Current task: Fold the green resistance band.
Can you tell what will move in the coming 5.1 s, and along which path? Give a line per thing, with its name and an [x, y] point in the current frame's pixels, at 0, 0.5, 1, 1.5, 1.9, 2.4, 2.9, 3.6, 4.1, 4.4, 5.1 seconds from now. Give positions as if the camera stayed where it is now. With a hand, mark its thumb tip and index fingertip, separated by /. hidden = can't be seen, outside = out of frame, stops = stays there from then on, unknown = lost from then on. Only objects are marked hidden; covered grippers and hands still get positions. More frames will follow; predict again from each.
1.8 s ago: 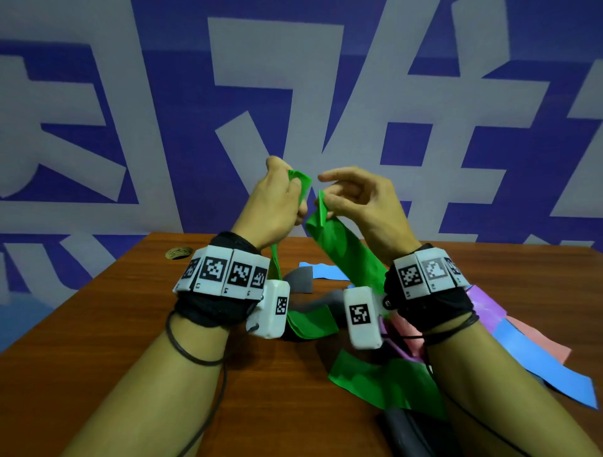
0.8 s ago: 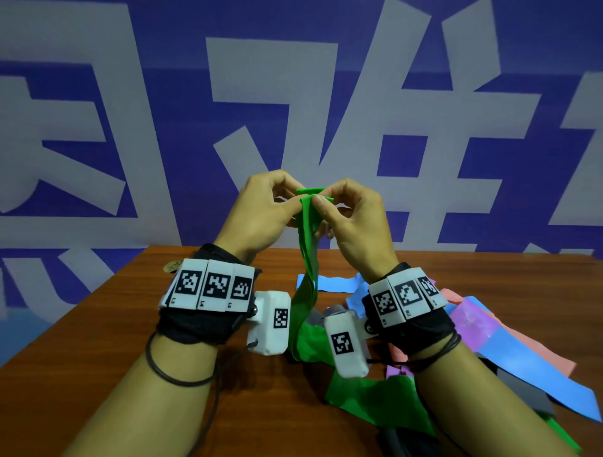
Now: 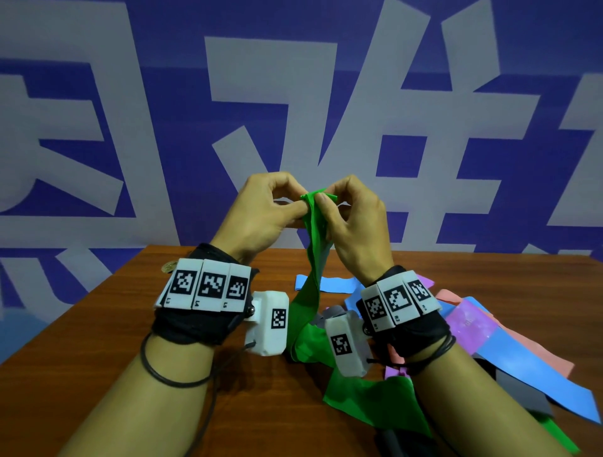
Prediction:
green resistance band bunch: [311, 281] [310, 282] [304, 279] [295, 276] [293, 278] [305, 276] [299, 276] [289, 225] [280, 225] [290, 243] [293, 269]
left hand: [309, 201]/[308, 201] [306, 197]/[304, 198] [308, 197]/[306, 196] [306, 192]/[303, 191] [310, 194]/[304, 194] [307, 184]/[305, 188] [314, 183]/[330, 203] [304, 41]/[333, 93] [298, 60]/[320, 109] [302, 70]/[332, 127] [301, 69]/[329, 115]
right hand: [320, 191]/[324, 198] [317, 193]/[321, 197] [323, 197]/[324, 185] [324, 199]/[324, 186] [324, 200]/[324, 192] [326, 191]/[327, 190] [322, 187]/[319, 190] [288, 120]/[270, 122] [280, 123]/[263, 127] [278, 141]/[256, 140] [280, 164]/[256, 196]

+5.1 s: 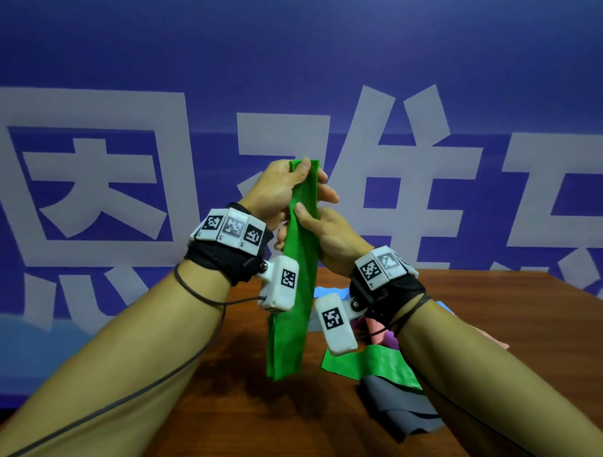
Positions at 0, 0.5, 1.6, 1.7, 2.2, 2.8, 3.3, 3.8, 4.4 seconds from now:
green resistance band bunch: [302, 264] [304, 260] [290, 247] [285, 247] [274, 246] [272, 254] [278, 270] [281, 279] [284, 267]
green resistance band: [382, 364] [382, 364] [382, 364] [382, 364] [382, 364] [382, 364] [382, 364] [344, 363] [356, 331]
left hand: [307, 157]/[321, 180] [301, 153]/[320, 176] [238, 159]/[261, 169] [232, 163]/[255, 172] [214, 173]/[236, 177] [209, 188]/[229, 189] [242, 192]/[258, 202] [287, 206]/[300, 225] [277, 198]/[292, 211]
right hand: [295, 205]/[282, 222] [292, 217]/[287, 240] [287, 251]/[292, 276] [285, 258]/[289, 282] [295, 269]/[301, 292] [305, 288]/[314, 311] [298, 307]/[315, 319] [331, 355]/[340, 345] [312, 255]/[315, 257]

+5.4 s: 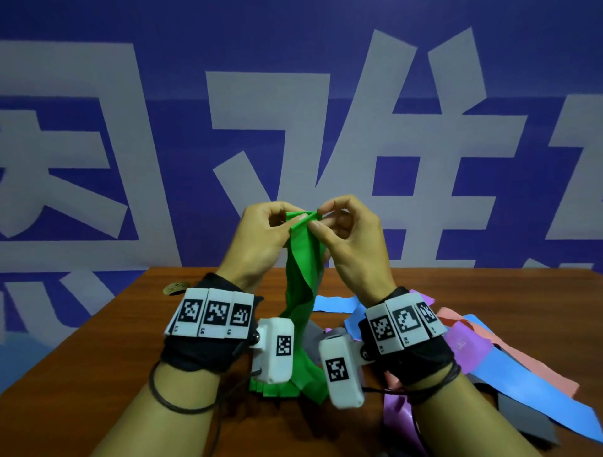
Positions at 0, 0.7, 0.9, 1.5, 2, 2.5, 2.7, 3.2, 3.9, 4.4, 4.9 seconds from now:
green resistance band bunch: [298, 300] [293, 307] [293, 307] [295, 305] [295, 306] [294, 305] [294, 304] [292, 304] [288, 281] [297, 280] [298, 296]
left hand: [306, 217]/[311, 219] [304, 220]/[306, 219] [308, 221]/[308, 220] [306, 212]/[314, 223] [300, 219]/[305, 218] [301, 218]/[305, 216] [302, 218]/[306, 215] [310, 222]/[330, 231] [297, 160]/[318, 186] [299, 140]/[324, 167] [303, 156]/[327, 191]
right hand: [311, 221]/[319, 213] [311, 216]/[319, 222] [313, 218]/[321, 223] [316, 217]/[324, 220] [319, 217]/[320, 219] [318, 217]/[321, 218] [319, 216]/[321, 219] [316, 216]/[316, 219] [297, 212]/[310, 215] [288, 182]/[279, 167] [276, 209]/[258, 227]

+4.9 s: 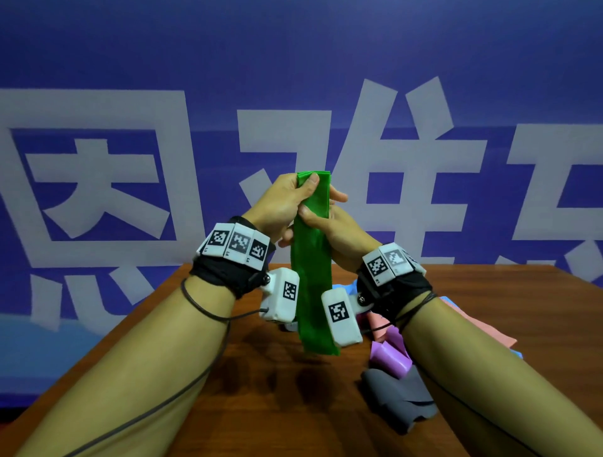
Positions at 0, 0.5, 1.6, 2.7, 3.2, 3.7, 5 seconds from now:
green resistance band bunch: [312, 263] [308, 267] [309, 271] [306, 248] [302, 259] [300, 256] [279, 251]
left hand: [315, 177]/[330, 198] [320, 178]/[334, 200] [303, 166]/[319, 185] [266, 174]/[286, 183] [264, 199]/[281, 206] [259, 195]/[277, 201] [230, 199]/[247, 199]
right hand: [299, 208]/[286, 220] [300, 215]/[291, 214] [297, 220]/[287, 242] [293, 237]/[299, 262] [299, 259]/[301, 281] [297, 261]/[305, 281] [304, 276]/[312, 296]

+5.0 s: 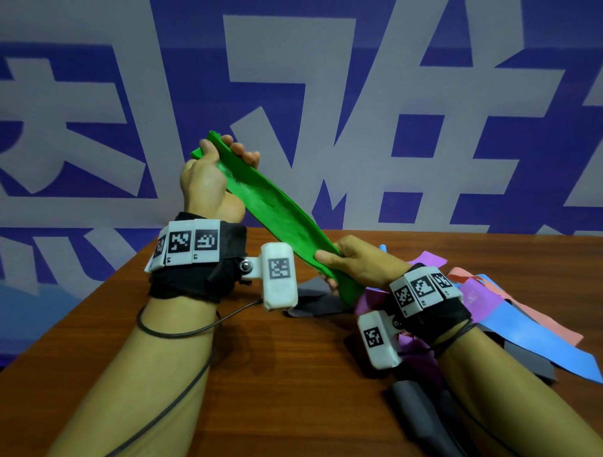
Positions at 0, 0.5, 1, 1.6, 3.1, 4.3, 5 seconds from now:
green resistance band bunch: [281, 217] [277, 217] [272, 216] [273, 212] [335, 215] [309, 189] [306, 187]
left hand: [210, 140]/[233, 141] [201, 143]/[224, 142] [193, 144]/[216, 143] [194, 152]/[216, 151] [351, 209]/[338, 199] [304, 173]/[317, 170] [299, 155]/[320, 170]
right hand: [313, 249]/[323, 275] [318, 254]/[335, 281] [323, 254]/[341, 279] [343, 248]/[355, 264] [386, 162]/[328, 196] [337, 193]/[321, 210] [316, 223]/[308, 228]

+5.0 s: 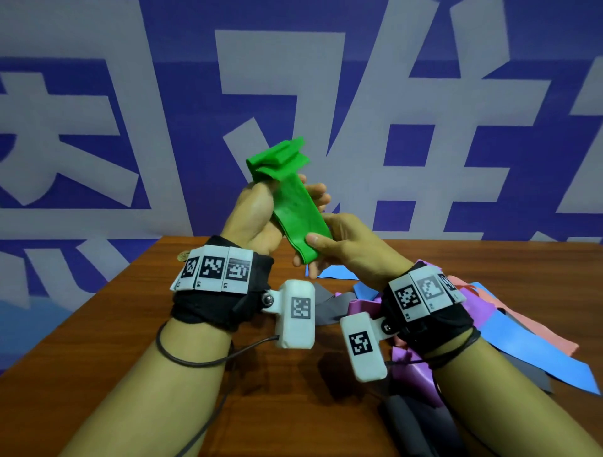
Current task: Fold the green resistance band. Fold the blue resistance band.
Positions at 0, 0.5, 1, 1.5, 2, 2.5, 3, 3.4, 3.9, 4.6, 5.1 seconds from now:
green resistance band bunch: [292, 200] [287, 199] [279, 210] [283, 226] [254, 259] [248, 278] [258, 279] [216, 285] stops
blue resistance band: hidden hidden hidden hidden hidden [373, 282] [373, 282] [373, 282] [390, 293] [387, 272] [376, 252]
left hand: [289, 167]/[310, 181] [284, 167]/[306, 174] [260, 163]/[281, 175] [274, 196]/[281, 200] [241, 253]/[238, 231] [237, 272]/[237, 248] [246, 275]/[246, 279] [300, 283]/[300, 284] [356, 287]/[348, 271] [350, 240]/[349, 243] [347, 186]/[348, 191]
right hand: [307, 234]/[299, 239] [307, 240]/[294, 246] [303, 240]/[303, 257] [306, 247]/[304, 258] [291, 258]/[293, 248] [282, 276]/[287, 273] [284, 282]/[284, 279] [353, 277]/[348, 269] [380, 283]/[374, 276] [358, 237]/[364, 238] [346, 204]/[352, 214]

